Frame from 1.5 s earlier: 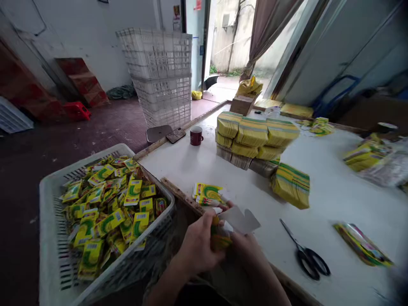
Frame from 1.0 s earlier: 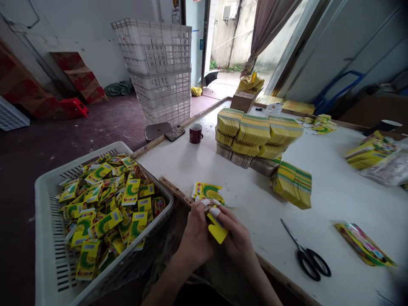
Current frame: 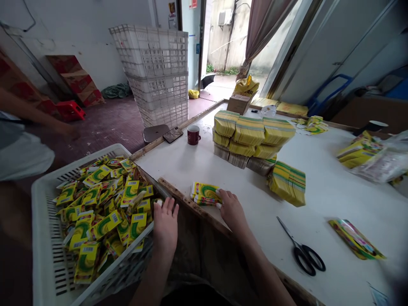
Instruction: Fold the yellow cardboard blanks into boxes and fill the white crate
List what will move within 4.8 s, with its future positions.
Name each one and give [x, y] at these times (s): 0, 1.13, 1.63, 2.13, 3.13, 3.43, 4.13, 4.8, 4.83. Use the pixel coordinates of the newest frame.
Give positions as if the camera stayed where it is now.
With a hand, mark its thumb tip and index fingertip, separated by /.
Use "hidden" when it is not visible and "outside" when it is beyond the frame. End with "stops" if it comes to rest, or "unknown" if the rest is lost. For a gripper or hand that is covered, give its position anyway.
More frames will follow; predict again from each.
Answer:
yellow cardboard box: [207, 191] [192, 225] [203, 211] [212, 215] [212, 225] [210, 217] [194, 210] [117, 209] [117, 209]
left hand: [154, 202]/[164, 197] [181, 211]/[193, 212] [192, 203]/[196, 200] [218, 231]/[208, 208] [218, 235]/[211, 205] [208, 227]/[205, 207] [191, 219]/[187, 201] [182, 201]/[185, 196] [182, 201]/[185, 197]
right hand: [225, 204]/[218, 191] [189, 252]/[195, 224] [216, 217]/[214, 220] [223, 215]/[231, 192] [210, 225]/[205, 202] [215, 223]/[215, 196] [213, 221]/[215, 196] [222, 203]/[219, 192] [222, 202]/[221, 191]

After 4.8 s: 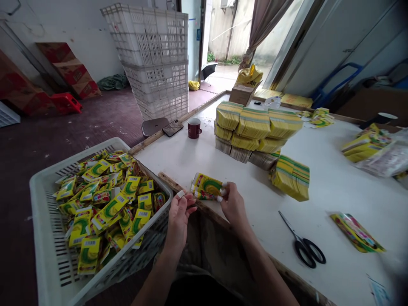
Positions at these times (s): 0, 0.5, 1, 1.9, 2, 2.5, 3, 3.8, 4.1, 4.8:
yellow cardboard box: [209, 185] [192, 207] [193, 206] [211, 213] [217, 211] [224, 225] [214, 219] [209, 214] stops
left hand: [183, 197]/[186, 192] [186, 197]/[196, 192] [183, 209]/[194, 200] [218, 223]/[206, 202] [222, 226]/[208, 203] [224, 239]/[223, 210] [216, 227]/[213, 208] [207, 227]/[206, 204] [211, 224]/[207, 200] [215, 225]/[212, 202]
right hand: [223, 197]/[222, 186] [206, 221]/[208, 205] [199, 222]/[204, 211] [225, 217]/[225, 203] [232, 210]/[247, 186] [225, 209]/[214, 195] [216, 223]/[208, 196] [212, 227]/[200, 211] [211, 223]/[203, 215] [214, 220]/[209, 223]

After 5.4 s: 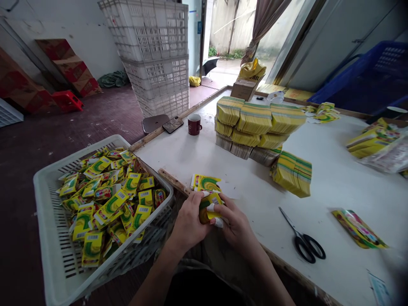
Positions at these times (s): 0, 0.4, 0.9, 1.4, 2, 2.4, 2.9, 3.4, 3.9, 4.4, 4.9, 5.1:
yellow cardboard box: [210, 208] [209, 209] [208, 209] [209, 210] [212, 210] [208, 214] [209, 209] [194, 200] [89, 197] stops
yellow cardboard box: [207, 183] [207, 183] [207, 183] [207, 183] [207, 183] [207, 183] [207, 183] [207, 183] [208, 184] [186, 198] [200, 199] [204, 201]
left hand: [212, 218]/[207, 196] [214, 218]/[209, 199] [212, 220]/[209, 200] [210, 221]/[209, 200] [211, 221]/[209, 198] [212, 227]/[207, 203] [211, 219]/[207, 198] [196, 208]/[188, 190] [168, 189]/[174, 186] [172, 193]/[193, 185] [192, 195]/[195, 190] [193, 197]/[188, 181]
right hand: [213, 217]/[209, 210] [213, 217]/[210, 214] [213, 218]/[209, 212] [214, 218]/[211, 211] [216, 217]/[212, 210] [214, 223]/[210, 218] [215, 216]/[215, 191] [209, 209]/[210, 188] [223, 197]/[217, 186] [199, 219]/[204, 197] [219, 204]/[215, 200] [230, 204]/[220, 204]

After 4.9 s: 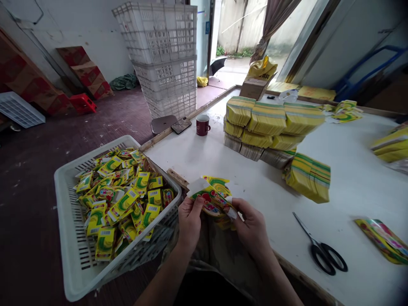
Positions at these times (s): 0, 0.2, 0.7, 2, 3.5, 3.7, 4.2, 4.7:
yellow cardboard box: [210, 201] [214, 202] [222, 212] [218, 217] [147, 183] stops
left hand: [202, 196]/[204, 191] [203, 198]/[197, 182] [228, 226]/[216, 197] [223, 231]/[218, 208] [195, 194]/[193, 188] [200, 196]/[199, 191] [202, 196]/[202, 193] [202, 198]/[202, 195]
right hand: [229, 206]/[225, 202] [241, 207]/[230, 206] [233, 209]/[228, 197] [225, 225]/[215, 221] [232, 200]/[223, 188] [233, 200]/[226, 185] [233, 198]/[228, 187] [228, 199]/[224, 184]

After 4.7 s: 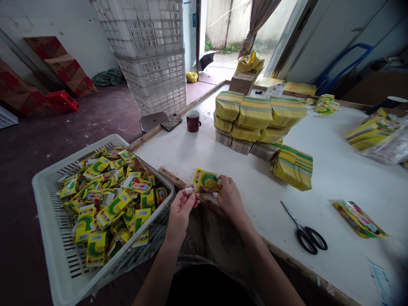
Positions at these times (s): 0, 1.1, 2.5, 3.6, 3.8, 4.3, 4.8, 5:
yellow cardboard box: [207, 180] [192, 201] [188, 201] [218, 209] [218, 209] [217, 208] [211, 212] [215, 205]
left hand: [195, 194]/[195, 191] [192, 197]/[199, 191] [172, 196]/[192, 192] [224, 220]/[212, 198] [224, 222]/[211, 195] [219, 222]/[213, 198] [215, 214]/[208, 194] [210, 212]/[207, 193]
right hand: [220, 193]/[217, 179] [200, 210]/[206, 200] [194, 223]/[198, 205] [222, 197]/[212, 189] [218, 199]/[209, 189] [214, 210]/[209, 187] [217, 212]/[205, 198] [221, 207]/[215, 189]

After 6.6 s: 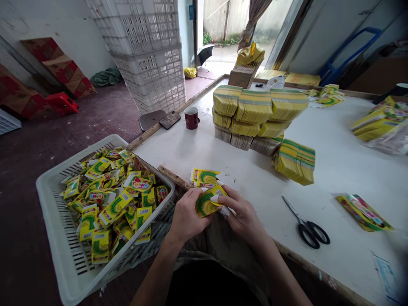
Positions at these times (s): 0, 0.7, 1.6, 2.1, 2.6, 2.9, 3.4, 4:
yellow cardboard box: [210, 201] [210, 201] [208, 201] [210, 200] [146, 209] [100, 215] stops
yellow cardboard box: [206, 177] [206, 177] [206, 177] [206, 177] [206, 177] [207, 178] [177, 198] [203, 189]
left hand: [212, 210]/[207, 192] [212, 212]/[207, 193] [212, 211]/[207, 193] [211, 209]/[207, 191] [150, 185]/[165, 182] [174, 186]/[178, 185] [158, 192]/[182, 186] [192, 193]/[186, 179]
right hand: [224, 206]/[213, 201] [219, 213]/[210, 202] [222, 209]/[211, 200] [217, 209]/[213, 189] [222, 186]/[219, 175] [222, 188]/[217, 178] [192, 217]/[197, 195] [227, 195]/[217, 194]

